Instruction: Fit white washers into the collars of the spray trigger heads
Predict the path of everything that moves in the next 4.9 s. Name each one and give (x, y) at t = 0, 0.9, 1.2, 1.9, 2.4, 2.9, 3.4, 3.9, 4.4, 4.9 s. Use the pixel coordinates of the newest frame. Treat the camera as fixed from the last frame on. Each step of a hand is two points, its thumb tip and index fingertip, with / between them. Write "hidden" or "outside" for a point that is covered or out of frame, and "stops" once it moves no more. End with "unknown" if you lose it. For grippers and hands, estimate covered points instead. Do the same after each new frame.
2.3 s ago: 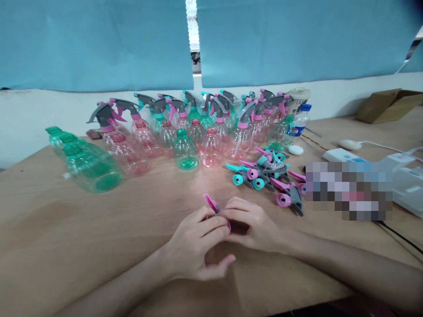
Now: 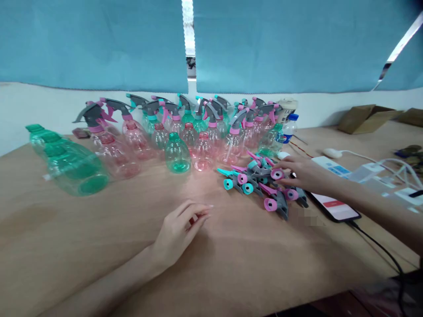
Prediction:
pink and grey spray trigger head: (280, 174) (277, 180) (265, 178) (264, 175) (265, 177) (267, 178) stops
pink and grey spray trigger head: (277, 202) (273, 204) (244, 206) (240, 206) (247, 207) (254, 219) (207, 208) (197, 201) (198, 201) (204, 205)
pile of teal and pink spray heads: (258, 178) (258, 178) (248, 173) (248, 173) (248, 172) (249, 176) (264, 182) (259, 180) (256, 181) (256, 181)
left hand: (206, 216)/(210, 212) (268, 213)/(263, 200) (235, 214)/(235, 202) (230, 214)/(231, 200) (237, 212)/(236, 200) (245, 226)/(245, 210) (205, 203)/(206, 199) (197, 197)/(196, 189) (201, 209)/(200, 198) (209, 214)/(204, 200)
right hand: (276, 178)/(272, 171) (279, 199)/(273, 177) (268, 195)/(262, 176) (254, 167)/(257, 153) (254, 168)/(256, 159) (259, 168)/(261, 158) (226, 190)/(223, 175) (226, 191)/(224, 192) (218, 208)/(213, 203) (208, 231)/(208, 204)

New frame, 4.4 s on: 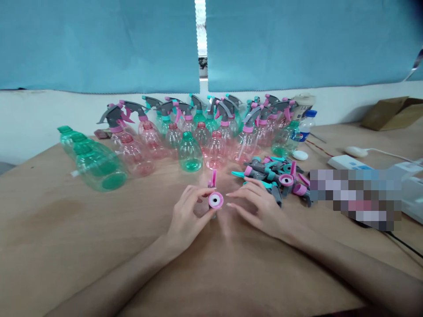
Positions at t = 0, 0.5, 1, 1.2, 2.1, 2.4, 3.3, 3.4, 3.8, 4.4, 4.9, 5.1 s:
pink and grey spray trigger head: (215, 196) (220, 200) (225, 208) (226, 208) (227, 206) (227, 207) (226, 207) (225, 207) (224, 208) (224, 211) (224, 211) (232, 195)
white washer: (215, 201) (220, 202) (225, 210) (225, 211) (227, 208) (227, 211) (226, 210) (224, 210) (223, 211) (223, 214) (224, 215) (230, 198)
left hand: (216, 205)/(215, 194) (225, 211)/(218, 197) (227, 217)/(227, 205) (227, 217)/(226, 210) (223, 217)/(229, 208) (224, 217)/(228, 210) (226, 216)/(228, 208) (226, 216)/(223, 209) (222, 216)/(224, 209) (224, 219)/(222, 213) (220, 218)/(219, 217) (221, 224)/(223, 228)
right hand: (234, 205)/(228, 200) (223, 227)/(223, 201) (225, 221)/(224, 207) (225, 222)/(222, 207) (226, 220)/(222, 203) (225, 224)/(221, 204) (225, 221)/(218, 205) (224, 221)/(217, 204) (224, 221)/(217, 205) (225, 223)/(217, 206) (226, 220)/(219, 207) (231, 207)/(225, 194)

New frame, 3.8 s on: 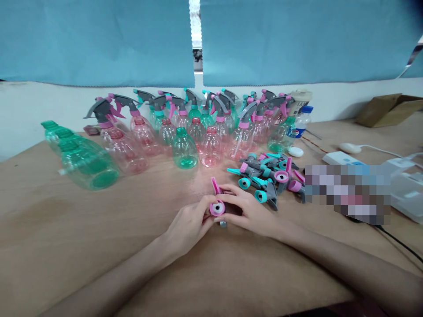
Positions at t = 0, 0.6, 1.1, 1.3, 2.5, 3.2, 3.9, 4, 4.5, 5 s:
pink and grey spray trigger head: (218, 206) (219, 209) (219, 209) (226, 193) (221, 204) stops
white washer: (217, 209) (217, 212) (218, 213) (225, 196) (219, 206) (218, 204) (220, 206) stops
left hand: (216, 214)/(218, 207) (218, 217)/(216, 211) (214, 216)/(212, 215) (214, 222)/(217, 226) (214, 209)/(216, 210) (211, 207)/(219, 207) (215, 219)/(223, 213) (215, 221)/(223, 214) stops
right hand: (218, 220)/(211, 204) (219, 221)/(211, 204) (220, 218)/(213, 205) (225, 205)/(219, 192) (219, 216)/(214, 200) stops

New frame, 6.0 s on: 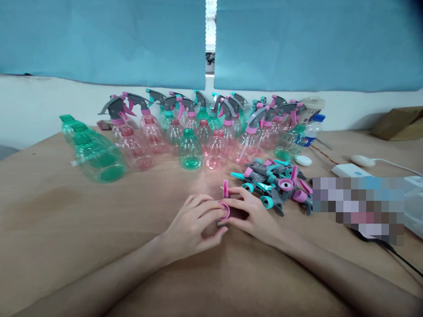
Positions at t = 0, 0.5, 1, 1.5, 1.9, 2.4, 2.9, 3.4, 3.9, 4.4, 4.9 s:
pink and grey spray trigger head: (225, 209) (224, 209) (225, 207) (224, 211) (224, 211) (222, 208) (210, 200) (182, 188) (175, 191) (203, 194) (201, 190)
pink and grey spray trigger head: (256, 173) (256, 173) (256, 173) (256, 173) (256, 173) (256, 173) (256, 173) (256, 173) (256, 175) (254, 179) (251, 181)
white washer: (225, 210) (223, 212) (224, 210) (224, 213) (223, 212) (222, 209) (208, 201) hidden hidden hidden hidden
left hand: (222, 227)/(228, 218) (218, 223)/(227, 218) (218, 218)/(225, 208) (223, 229)/(229, 219) (223, 227)/(225, 218) (222, 221)/(223, 209) (211, 205)/(211, 190) (174, 179)/(174, 185) (171, 177)/(168, 185) (201, 198)/(200, 195) (208, 204)/(208, 199)
right hand: (223, 220)/(218, 205) (223, 219)/(217, 205) (224, 217)/(218, 204) (224, 219)/(217, 206) (224, 217)/(217, 205) (224, 215)/(218, 203) (221, 221)/(219, 187) (238, 195)/(235, 188) (246, 182)/(255, 170) (246, 182)/(251, 177) (246, 187)/(247, 179)

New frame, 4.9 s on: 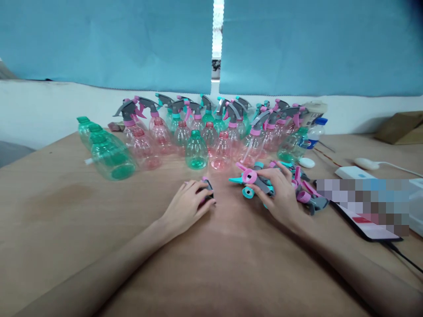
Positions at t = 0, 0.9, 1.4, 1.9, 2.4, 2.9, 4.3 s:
pink and grey spray trigger head: (207, 188) (181, 184) stops
pink and grey spray trigger head: (256, 179) (236, 203) (239, 198) (233, 206) stops
white washer: (249, 177) (242, 191) (238, 200) (230, 209) (230, 209) (229, 211) (224, 218)
left hand: (214, 201)/(213, 197) (211, 201)/(213, 202) (215, 204)/(217, 199) (224, 218)/(231, 207) (224, 217)/(231, 208) (222, 217)/(230, 212) (221, 226)/(224, 222)
right hand: (251, 185)/(252, 177) (235, 209)/(227, 197) (232, 208)/(235, 198) (229, 213)/(229, 207) (229, 214)/(227, 206) (229, 216)/(226, 207) (228, 217)/(224, 208)

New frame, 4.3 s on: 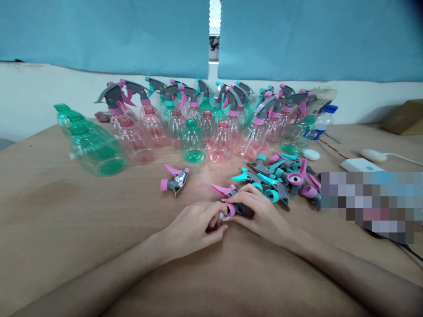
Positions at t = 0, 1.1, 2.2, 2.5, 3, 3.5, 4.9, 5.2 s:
white washer: (223, 217) (214, 193) (215, 196) (222, 204) (227, 214) (228, 215) stops
left hand: (221, 225)/(224, 222) (216, 197)/(213, 197) (216, 197)/(221, 199) (219, 204)/(224, 204) (225, 215)/(220, 214) (222, 214)/(227, 214) (224, 233)/(238, 225) (223, 230)/(236, 224)
right hand: (229, 216)/(224, 206) (230, 212)/(228, 202) (228, 215)/(227, 204) (228, 215)/(226, 203) (225, 226)/(224, 209) (226, 226)/(225, 211) (229, 221)/(227, 211) (229, 222)/(227, 211)

